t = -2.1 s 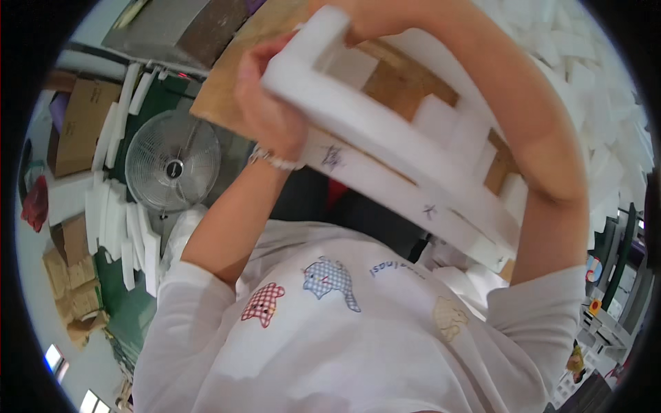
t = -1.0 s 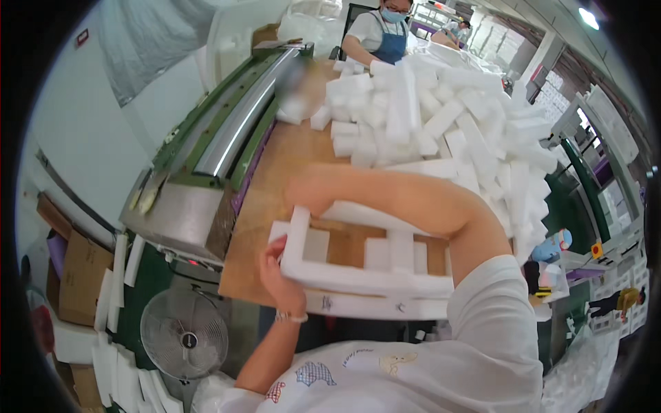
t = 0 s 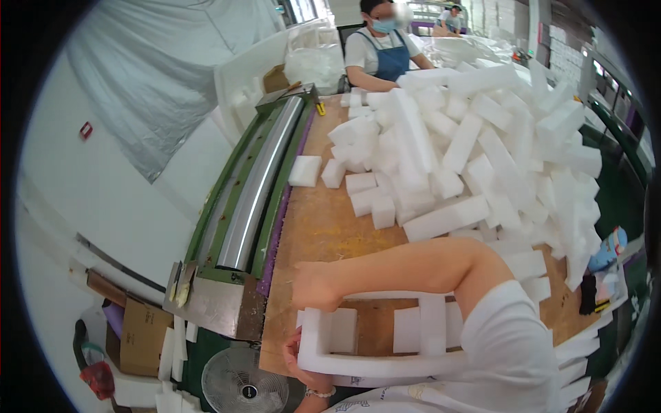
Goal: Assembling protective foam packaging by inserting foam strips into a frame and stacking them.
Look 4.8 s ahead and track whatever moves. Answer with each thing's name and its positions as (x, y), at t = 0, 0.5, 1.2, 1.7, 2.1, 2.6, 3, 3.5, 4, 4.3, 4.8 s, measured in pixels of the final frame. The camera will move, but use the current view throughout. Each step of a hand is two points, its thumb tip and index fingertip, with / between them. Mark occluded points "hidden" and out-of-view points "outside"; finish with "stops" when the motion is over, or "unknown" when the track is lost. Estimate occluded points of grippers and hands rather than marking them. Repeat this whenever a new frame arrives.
assembled white foam frame: (403, 330) (399, 327) (403, 320) (407, 320) (415, 317) (430, 311) (430, 315) (413, 319) (416, 307) (442, 312) hidden
left hand: (308, 343)/(304, 337) (309, 345)/(304, 339) (292, 345)/(298, 330) (292, 353)/(299, 336) (291, 347)/(298, 332) (298, 341)/(312, 335) (275, 331)/(279, 318) (280, 339)/(285, 335) (279, 323)/(295, 321) (284, 344)/(283, 320) (533, 242)/(546, 229)
right hand: (328, 300)/(320, 301) (323, 308)/(321, 307) (322, 305)/(313, 306) (323, 318)/(318, 318) (359, 314)/(318, 308) (566, 335)/(571, 326) (545, 312)/(541, 317) (536, 318)/(526, 332) (542, 304)/(524, 314) (557, 342)/(550, 332) (613, 353)/(618, 338)

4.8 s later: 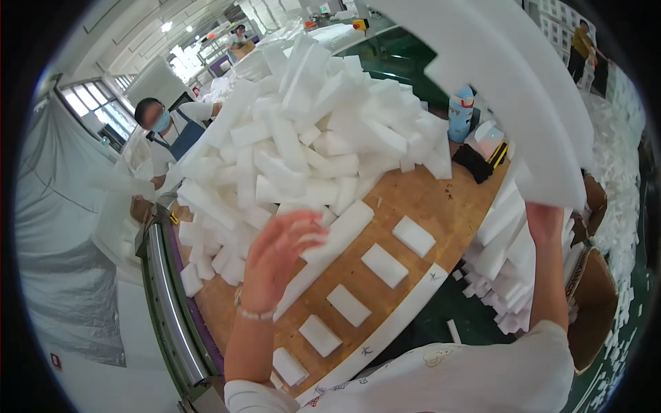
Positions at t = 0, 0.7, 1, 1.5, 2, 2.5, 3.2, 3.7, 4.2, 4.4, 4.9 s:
assembled white foam frame: (511, 88) (390, 56) (390, 56) (390, 56) (390, 56) (390, 56) (390, 56) (390, 56) (390, 56) (390, 56) hidden
short white foam block: hidden hidden hidden hidden (417, 251) (392, 239) (391, 241) stops
short white foam block: hidden hidden hidden hidden hidden hidden hidden hidden (369, 88) (383, 89) (403, 87)
left hand: (279, 238)/(300, 209) (218, 352)/(220, 339) (269, 301)/(272, 284) (303, 196)/(295, 164) (298, 206)/(275, 175) (345, 240)/(350, 212) (337, 238)/(349, 215) (340, 290)/(345, 258) (350, 327)/(350, 302) (354, 325)/(354, 303) (346, 309)/(346, 289)
right hand: (552, 183)/(545, 167) (376, 30)/(368, 20) (310, 83)/(293, 92) (365, 82)/(346, 64) (392, 239)/(388, 222) (402, 249)/(397, 220) (402, 263)/(391, 233) (401, 128)/(396, 101) (403, 89)/(386, 82) (406, 78)/(389, 72) (435, 114)/(413, 70)

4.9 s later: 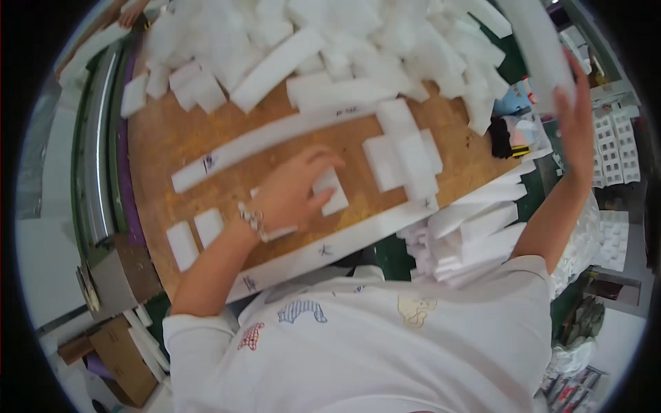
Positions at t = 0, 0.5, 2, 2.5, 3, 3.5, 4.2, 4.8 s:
short white foam block: (542, 52) (322, 195) (301, 189) stops
short white foam block: hidden hidden outside (177, 91) (170, 203) (192, 228) (183, 235) (213, 229)
long thick white foam strip: hidden hidden hidden hidden hidden hidden (503, 191) (488, 183)
left hand: (327, 193)/(339, 169) (271, 186)/(272, 166) (230, 8)/outside (263, 25)/(240, 4) (174, 215)/(160, 175) (199, 240)/(179, 211) (200, 240)/(172, 216) (238, 234)/(218, 203)
right hand: (550, 93)/(564, 56) (344, 247)/(340, 199) (321, 192)/(312, 186) (309, 204)/(295, 199) (304, 204)/(291, 201) (301, 208)/(288, 207) (503, 188)/(504, 183) (461, 183)/(477, 185)

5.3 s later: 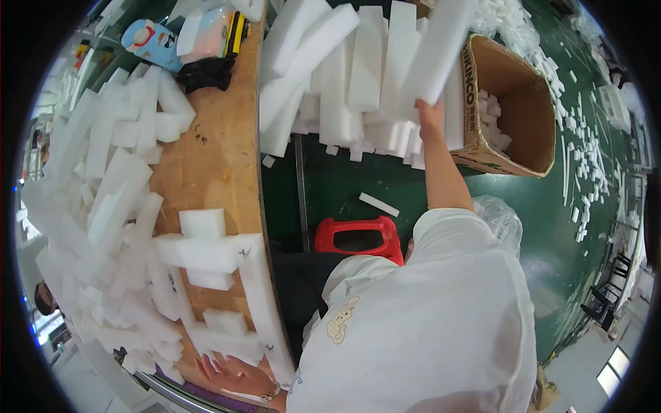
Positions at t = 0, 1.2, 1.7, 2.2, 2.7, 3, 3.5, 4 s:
short white foam block: (232, 384) (239, 381) (256, 392) (272, 401) stops
long thick white foam strip: (439, 52) (410, 65) (423, 58) hidden (206, 391) (221, 376) (211, 359) (196, 352)
long thin white foam strip: hidden hidden (454, 75) (83, 66) (228, 344) (252, 331) (249, 323) (234, 317)
left hand: (225, 361)/(204, 359) (237, 371)/(231, 364) (225, 361)/(217, 356) (240, 390)/(225, 392) outside outside/(242, 411) (242, 411)/(228, 407) outside
right hand: (417, 99)/(426, 95) (381, 110)/(402, 114) (409, 112)/(430, 114) (193, 110)/(159, 66) (193, 292)/(166, 312) (236, 296)/(204, 309) (184, 228)/(183, 213) (198, 234)/(188, 218)

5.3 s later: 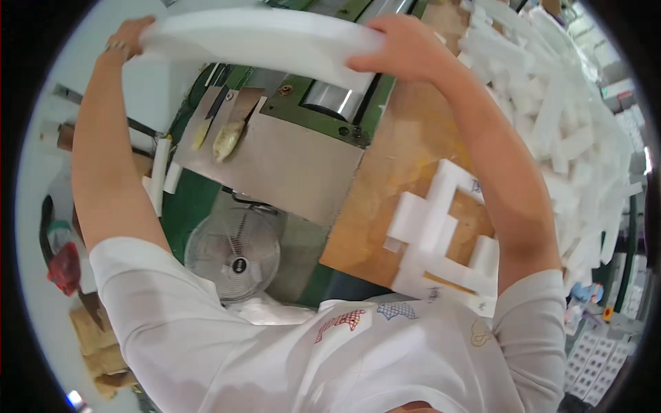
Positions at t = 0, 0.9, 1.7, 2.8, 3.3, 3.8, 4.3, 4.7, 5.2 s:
long thick white foam strip: (258, 39) (342, 79) (515, 150) (497, 248) (495, 249) (491, 244) (515, 213) (410, 219) (158, 336)
long thin white foam strip: (460, 276) (460, 276) (460, 276) (473, 261) (474, 262) (474, 259) (481, 285) stops
left hand: (143, 36)/(165, 8) (174, 74)/(192, 43) (388, 85)/(408, 54) (369, 237)/(379, 216) (391, 266)/(388, 230) (394, 259)/(390, 226) (426, 269)/(427, 230) (190, 323)/(157, 312) (187, 369)/(190, 368)
right hand: (377, 61)/(392, 44) (460, 134)/(464, 102) (584, 213)/(588, 187) (558, 281)/(547, 267) (555, 283)/(545, 268) (542, 280)/(544, 269) (577, 287)/(570, 264) (615, 298)/(609, 242) (618, 257)/(597, 218)

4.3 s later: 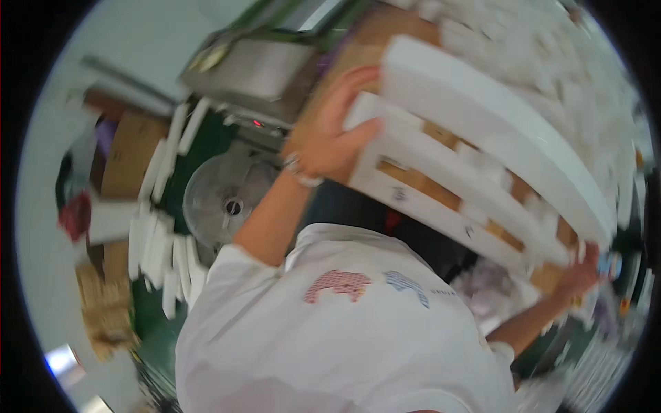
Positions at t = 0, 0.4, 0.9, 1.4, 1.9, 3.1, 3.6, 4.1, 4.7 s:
long thick white foam strip: (511, 124) (321, 21) (152, 229) (175, 294) hidden hidden hidden hidden hidden
long thin white foam strip: (465, 184) (465, 184) (465, 184) (465, 184) (465, 184) (485, 183) (470, 159) (492, 207) (474, 194)
long thick white foam strip: hidden hidden hidden hidden hidden (509, 356) (494, 336) (589, 355) (502, 166)
left hand: (382, 125)/(376, 76) (166, 127)/(150, 121) (165, 269)/(169, 271) (188, 289)/(195, 287) (212, 218)/(212, 215) (374, 131)/(361, 106) (347, 109)/(341, 87) (374, 153)/(366, 86) (401, 166)/(392, 82)

